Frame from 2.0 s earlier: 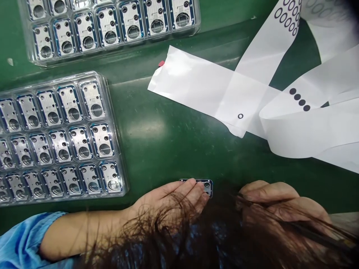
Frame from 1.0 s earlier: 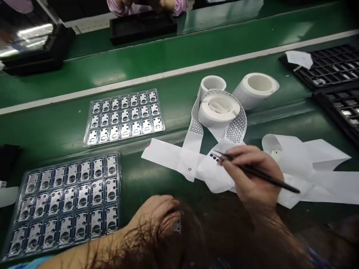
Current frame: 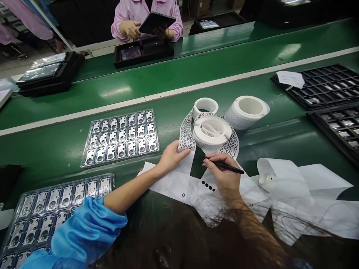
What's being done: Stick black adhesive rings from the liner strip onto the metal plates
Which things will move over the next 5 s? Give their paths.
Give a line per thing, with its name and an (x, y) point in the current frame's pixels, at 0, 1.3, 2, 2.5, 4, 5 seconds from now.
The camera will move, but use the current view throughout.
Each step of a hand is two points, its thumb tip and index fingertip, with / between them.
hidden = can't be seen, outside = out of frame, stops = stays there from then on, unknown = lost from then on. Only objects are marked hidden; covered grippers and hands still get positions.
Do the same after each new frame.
black tweezers: (223, 165) (218, 162) (219, 162) (219, 163) (219, 163) (229, 170)

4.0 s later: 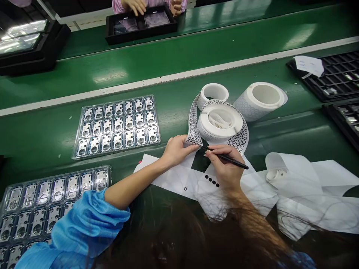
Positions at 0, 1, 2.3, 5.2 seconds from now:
black tweezers: (227, 158) (240, 166) outside hidden
metal plate with blue rim: hidden (163, 255) (169, 249) (169, 250)
left hand: (199, 146)/(196, 147) (196, 144)/(195, 143) outside outside
right hand: (207, 151)/(212, 154) (217, 156)/(225, 160) outside unknown

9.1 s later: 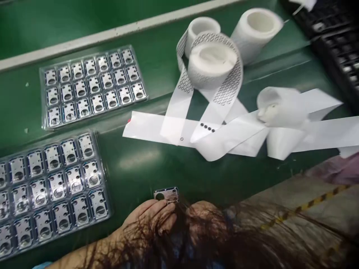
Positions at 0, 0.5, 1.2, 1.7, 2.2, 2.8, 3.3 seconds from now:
black tweezers: hidden hidden outside (337, 141) (326, 138) (281, 119) outside
looped, mostly empty white liner strip: (282, 111) (282, 111) (282, 104) (260, 122) (260, 121) (254, 122) (267, 124)
small black adhesive ring: hidden hidden hidden hidden (277, 99) (268, 106) (267, 109)
left hand: (164, 223)/(174, 215) (172, 191)/(196, 185) (321, 80)/(282, 95) (263, 116)/(248, 119) (271, 114)/(249, 116) (292, 101)/(256, 99) (276, 109)/(264, 111)

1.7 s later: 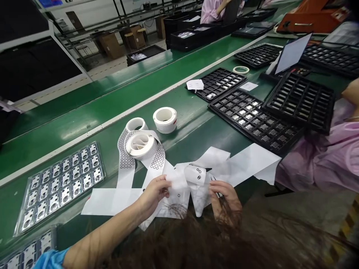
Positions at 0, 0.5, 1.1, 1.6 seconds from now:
black tweezers: (221, 196) (210, 196) (194, 178) (209, 181)
left hand: (173, 185)/(171, 185) (178, 182)/(174, 180) (183, 172)/(178, 163) (182, 175)/(183, 173)
right hand: (212, 192)/(210, 190) (197, 194)/(195, 189) (185, 178)/(184, 171) (210, 182)/(199, 177)

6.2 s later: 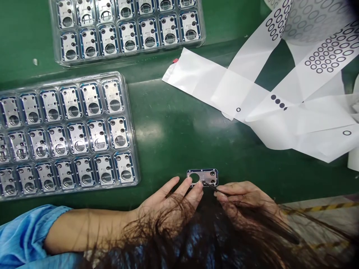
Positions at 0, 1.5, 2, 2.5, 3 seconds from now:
black tweezers: (255, 213) (249, 209) (249, 210) (248, 210) (245, 215)
right hand: (219, 195)/(221, 203) (219, 195)/(220, 204) (218, 195)/(220, 205) (219, 196)/(220, 206) (219, 200)/(218, 210)

